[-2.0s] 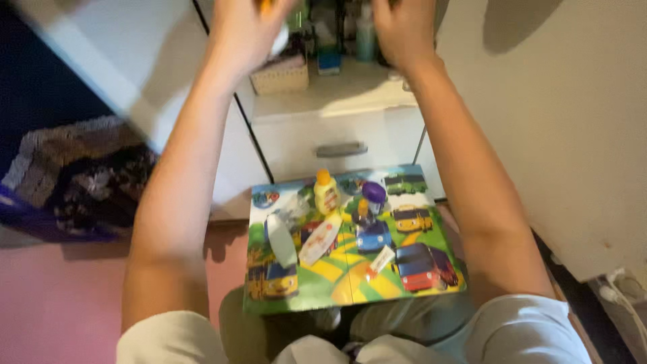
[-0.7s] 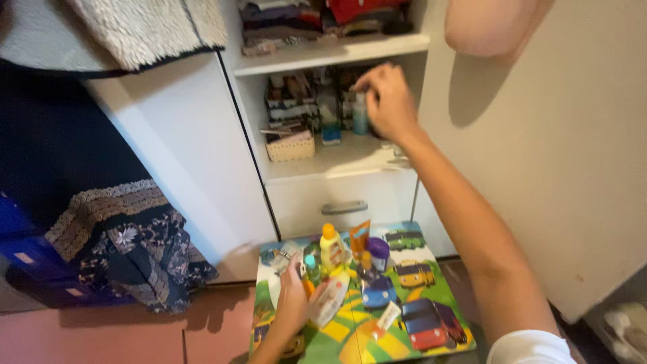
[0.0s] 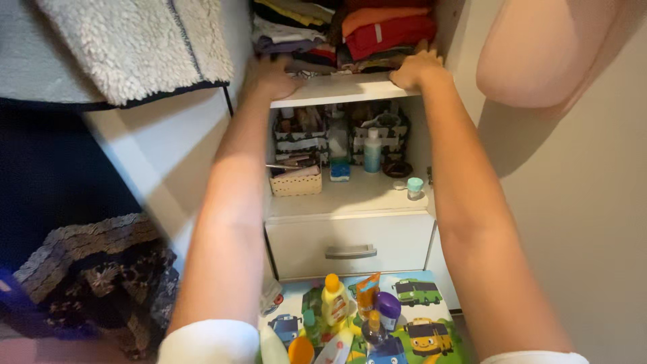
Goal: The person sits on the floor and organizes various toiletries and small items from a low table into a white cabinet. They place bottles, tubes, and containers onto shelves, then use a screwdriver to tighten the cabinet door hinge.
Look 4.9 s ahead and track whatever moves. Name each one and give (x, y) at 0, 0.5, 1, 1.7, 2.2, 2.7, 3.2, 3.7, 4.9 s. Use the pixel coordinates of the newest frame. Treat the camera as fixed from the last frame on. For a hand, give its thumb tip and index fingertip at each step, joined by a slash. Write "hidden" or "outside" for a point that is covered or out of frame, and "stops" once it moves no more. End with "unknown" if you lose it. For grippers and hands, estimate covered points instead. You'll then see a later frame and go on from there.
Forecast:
pink and white bunny hair accessory: hidden hidden hidden hidden (318, 76) (299, 262) (307, 321) (297, 324) (298, 330)
round black tin: hidden hidden hidden hidden (406, 52) (373, 235) hidden hidden hidden
left hand: (300, 77)/(290, 58) (311, 87)/(299, 81) (363, 70)/(346, 44) (370, 83)/(366, 69) (338, 53)/(333, 67) (323, 236)/(321, 246) (312, 300)/(305, 296) (299, 317)/(298, 306) unknown
right hand: (391, 74)/(402, 62) (394, 75)/(393, 69) (394, 77)/(388, 71) (394, 78)/(389, 72) (398, 65)/(400, 57) (366, 243)/(364, 236) (376, 306)/(378, 300) (385, 309)/(385, 306) (386, 69)/(397, 58)

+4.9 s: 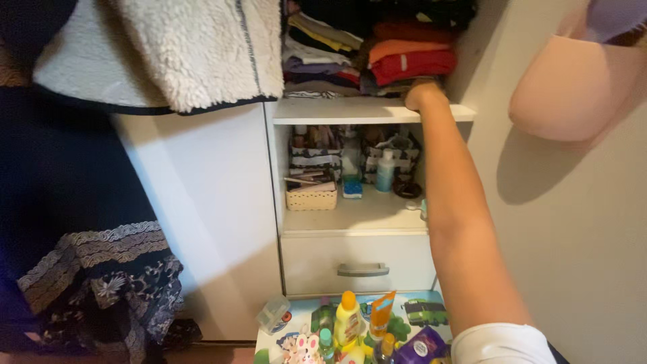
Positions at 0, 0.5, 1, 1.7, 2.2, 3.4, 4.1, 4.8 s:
orange sunscreen tube: (381, 313) (381, 313) (381, 313) (381, 313) (381, 313) (381, 313) (381, 313) (410, 300)
small clear plastic box: (273, 313) (273, 313) (273, 313) (273, 313) (315, 307) (329, 261) hidden hidden
right hand: (407, 97)/(418, 88) (422, 102)/(424, 93) (399, 249)/(407, 250) outside (418, 346)/(418, 339) outside/(432, 360) (426, 348)/(420, 335) (402, 293)/(402, 280)

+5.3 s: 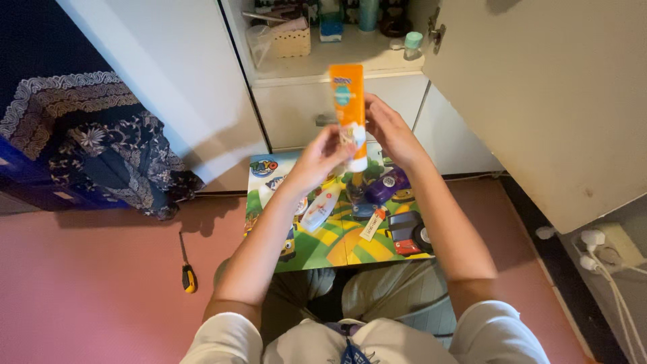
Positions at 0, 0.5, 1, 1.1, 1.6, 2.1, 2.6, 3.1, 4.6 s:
orange sunscreen tube: (350, 113) (366, 35) outside outside outside stops
yellow bottle with orange cap: (322, 161) (322, 161) (322, 161) (322, 161) (322, 161) (322, 161) (325, 169) (342, 8) outside
small green bottle with teal cap: (301, 182) (301, 182) (301, 182) (301, 182) (301, 182) (301, 182) (301, 182) (301, 182) (332, 12)
left hand: (352, 146)/(351, 132) (308, 130)/(297, 115) (251, 161)/(247, 153) (253, 163)/(250, 155) (263, 168)/(261, 159) (273, 165)/(270, 157) (329, 172)/(318, 145) outside (334, 11)/outside
right hand: (370, 107)/(353, 94) (363, 54)/(366, 51) (352, 11)/(366, 4) (349, 12)/(361, 4) (345, 31)/(351, 33) (339, 36)/(343, 36) (353, 60)/(352, 52) (357, 52)/(355, 46) (357, 46)/(350, 42)

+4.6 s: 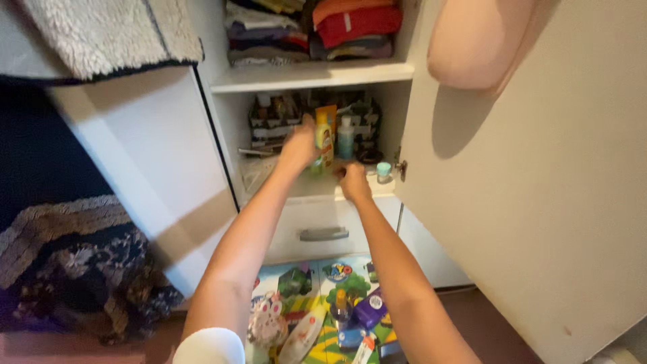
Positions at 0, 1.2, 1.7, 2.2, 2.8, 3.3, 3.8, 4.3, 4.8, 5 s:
small clear purple bottle with orange cap: (341, 308) (341, 313) (303, 183) (301, 169) stops
purple bottle: (371, 307) (371, 307) (371, 307) (371, 307) (377, 307) (330, 221) (318, 180) (315, 173) stops
pink and white bunny hair accessory: (267, 323) (267, 323) (267, 323) (267, 323) (267, 323) (267, 323) (267, 323) (267, 323) (276, 312) (270, 242)
left hand: (319, 151)/(309, 125) (345, 317)/(351, 298) (299, 186)/(291, 156) (308, 173)/(292, 145) (387, 328)/(370, 292) (328, 236)/(325, 204) (322, 169)/(321, 153) (299, 301)/(294, 273) (284, 337)/(284, 287) (279, 258)/(268, 224)
right hand: (340, 173)/(334, 170) (343, 178)/(336, 173) (342, 177)/(337, 172) (343, 179)/(338, 174) (344, 182)/(337, 179) (342, 178)/(337, 174) (346, 181)/(340, 175) (349, 183)/(345, 172) (345, 178)/(338, 173) (343, 179)/(337, 174)

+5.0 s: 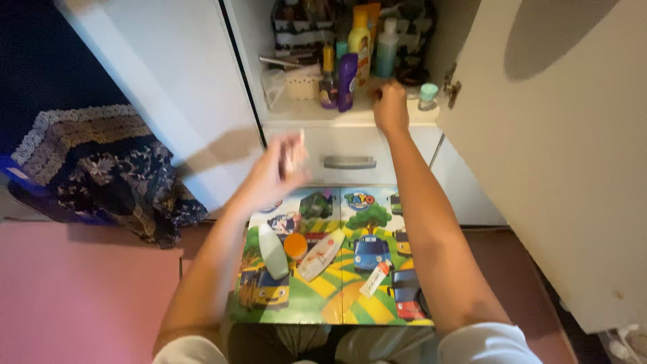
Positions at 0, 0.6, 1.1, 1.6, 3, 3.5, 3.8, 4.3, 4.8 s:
pink and white bunny hair accessory: (294, 157) (305, 68) (292, 198) (304, 228) (312, 204) (315, 208) (338, 238) (338, 244) (333, 250)
clear round container of hair ties: hidden hidden hidden hidden (282, 98) (366, 262) (361, 258) (358, 251) (375, 266)
clear round lid: hidden hidden hidden hidden (296, 79) (368, 233) (360, 234) (361, 233) (392, 207)
left hand: (303, 175)/(293, 139) (303, 72)/(308, 66) (296, 207)/(290, 195) (318, 228)/(317, 213) (320, 205)/(316, 192) (321, 209)/(301, 195) (345, 245)/(344, 211) (371, 264)/(343, 224) (361, 259)/(335, 232)
right hand: (380, 95)/(373, 88) (377, 98)/(369, 94) (376, 1)/outside outside (325, 76)/(330, 59) (364, 248)/(365, 224) (353, 252)/(362, 223) (354, 254)/(365, 225) (409, 211)/(403, 201)

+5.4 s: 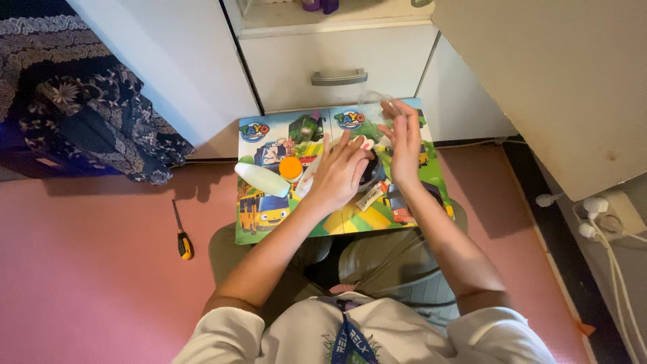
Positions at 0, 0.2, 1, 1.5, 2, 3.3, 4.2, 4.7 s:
pink and white bunny hair accessory: (358, 147) (357, 150) (350, 148) (349, 148) (349, 151) (338, 158) stops
clear round container of hair ties: (366, 170) (366, 170) (355, 167) (354, 164) (354, 168) (343, 167) (344, 165) (345, 160)
clear round lid: (378, 108) (373, 115) (353, 145) (352, 150) (353, 153) (344, 156) (344, 155) (345, 149)
small pink hair clip: (286, 147) (286, 147) (286, 147) (286, 147) (286, 147) (287, 137) (271, 140) (263, 139)
left hand: (366, 161)/(368, 153) (363, 171)/(355, 142) (352, 155)/(344, 127) (365, 166)/(351, 124) (356, 155)/(346, 124) (287, 140)/(287, 134) (270, 144)/(272, 142) (270, 146)/(265, 139)
right hand: (401, 116)/(394, 101) (381, 129)/(385, 103) (348, 185)/(345, 152) (367, 145)/(357, 125) (366, 146)/(358, 129) (335, 189)/(339, 157) (334, 192)/(341, 160) (342, 184)/(342, 152)

